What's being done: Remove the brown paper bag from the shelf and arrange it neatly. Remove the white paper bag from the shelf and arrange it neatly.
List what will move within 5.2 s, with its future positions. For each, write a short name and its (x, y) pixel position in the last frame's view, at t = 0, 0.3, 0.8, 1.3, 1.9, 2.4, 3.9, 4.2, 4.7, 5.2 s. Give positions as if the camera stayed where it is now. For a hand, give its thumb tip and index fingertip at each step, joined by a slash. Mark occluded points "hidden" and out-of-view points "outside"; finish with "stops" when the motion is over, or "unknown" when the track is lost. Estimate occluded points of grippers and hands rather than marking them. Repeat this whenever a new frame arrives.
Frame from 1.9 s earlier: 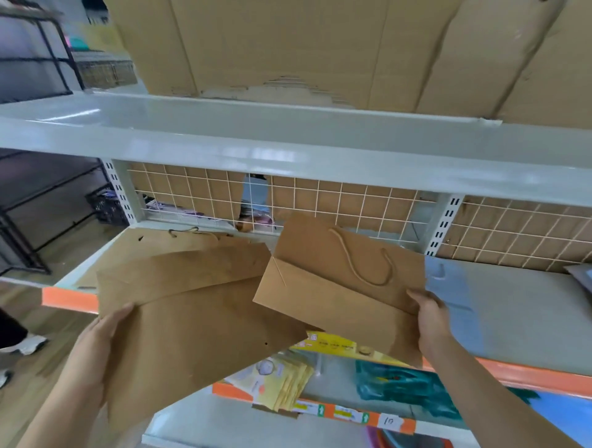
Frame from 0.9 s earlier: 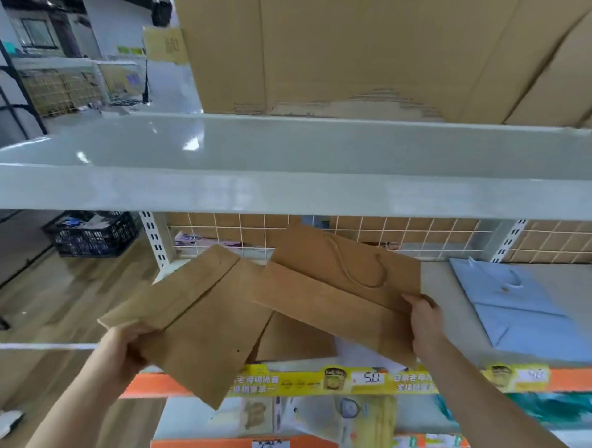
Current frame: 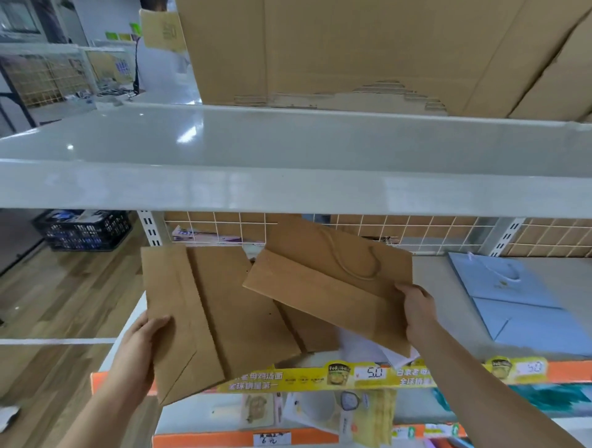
brown paper bag with folded base: (217, 319) (186, 313) (173, 294) hidden hidden hidden hidden hidden hidden hidden
brown paper bag with rope handle: (333, 284) (320, 285) (294, 297) (226, 305) (245, 301) stops
left hand: (170, 318)/(180, 312) (200, 347)/(202, 349) (215, 283)/(230, 302) (174, 319)/(150, 323) (253, 292)/(252, 299) (424, 295)/(420, 306) outside outside outside outside
right hand: (396, 284)/(395, 282) (378, 282)/(378, 280) (358, 276)/(355, 271) (303, 314)/(301, 292) (344, 307)/(335, 301) (555, 327)/(539, 317) outside outside outside outside

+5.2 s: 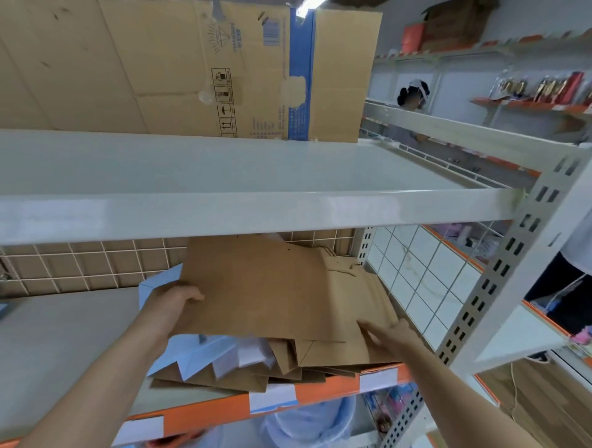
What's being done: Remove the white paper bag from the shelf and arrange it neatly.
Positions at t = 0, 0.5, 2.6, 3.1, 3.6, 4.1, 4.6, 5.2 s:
flat brown paper bag: (259, 288) (251, 295) hidden outside outside outside hidden hidden
brown paper bag with folded base: (356, 309) (358, 310) outside outside outside outside outside outside
left hand: (202, 294)/(203, 288) (185, 301)/(186, 283) unknown
right hand: (356, 320)/(401, 323) (363, 319)/(394, 319) outside outside outside outside outside outside

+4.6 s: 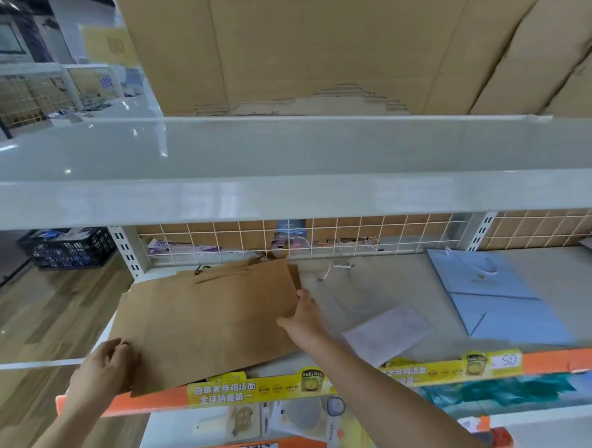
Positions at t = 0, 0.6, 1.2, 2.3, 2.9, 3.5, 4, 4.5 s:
brown paper bag with folded base: (208, 323) (224, 316) stops
left hand: (131, 348)/(121, 348) (211, 304)/(218, 314) (426, 325)/(440, 335) outside outside outside outside outside
right hand: (280, 318)/(297, 293) (344, 304)/(340, 301) (571, 335)/(555, 326) outside outside outside outside outside

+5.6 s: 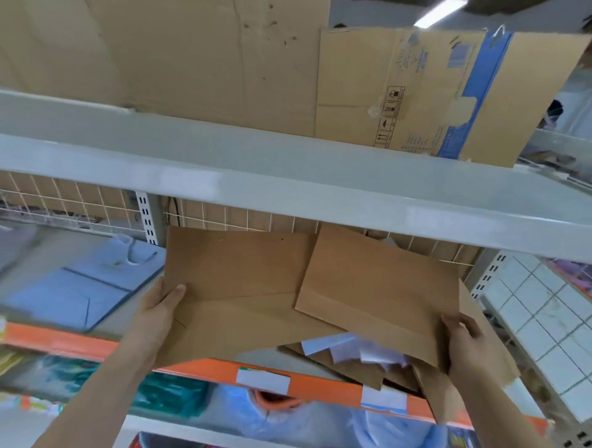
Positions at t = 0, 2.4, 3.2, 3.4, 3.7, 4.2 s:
flat brown paper bag: (236, 291) outside outside outside outside hidden
flat brown paper bag: (379, 291) outside outside outside outside outside
left hand: (182, 281)/(186, 273) outside outside outside outside outside
right hand: (444, 315)/(442, 313) (35, 263)/(27, 262) outside outside outside outside

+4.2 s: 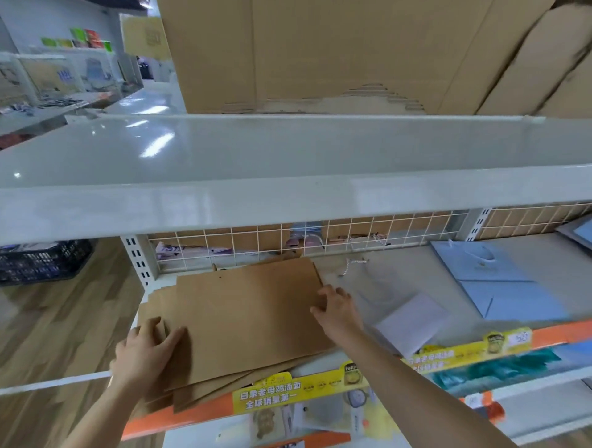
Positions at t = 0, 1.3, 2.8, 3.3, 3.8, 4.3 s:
flat brown paper bag: (245, 319) (289, 305) stops
left hand: (181, 328)/(159, 323) (503, 300)/(500, 308) outside outside outside outside
right hand: (312, 304)/(319, 290) outside outside outside outside outside

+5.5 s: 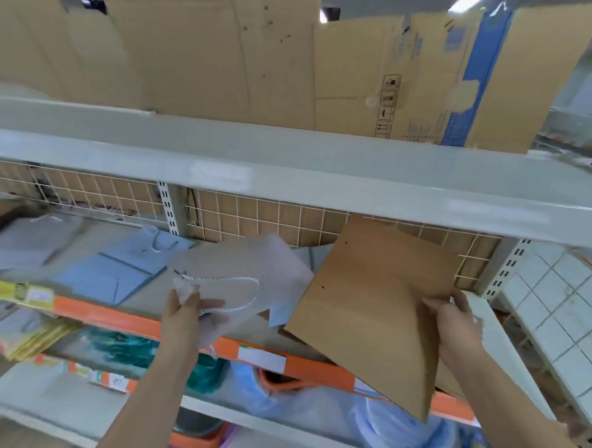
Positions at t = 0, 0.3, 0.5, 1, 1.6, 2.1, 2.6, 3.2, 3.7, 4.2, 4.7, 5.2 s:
flat brown paper bag: (379, 309) (313, 295) (257, 293) (147, 288) (85, 255) (47, 238) outside (34, 262) outside outside outside outside
translucent white bag with rope handle: (240, 282) (141, 278) (52, 277) outside outside outside outside outside outside stops
left hand: (196, 287)/(199, 289) (108, 289)/(106, 290) (27, 289)/(28, 291) outside outside outside outside (11, 230)/(30, 217) outside outside outside outside
right hand: (423, 300)/(434, 282) (352, 292)/(360, 279) (294, 295)/(300, 282) (178, 279)/(190, 264) (112, 249)/(120, 239) (70, 230)/(84, 220) (17, 233)/(27, 223) (41, 266)/(63, 258) (17, 239)/(33, 232) outside outside outside

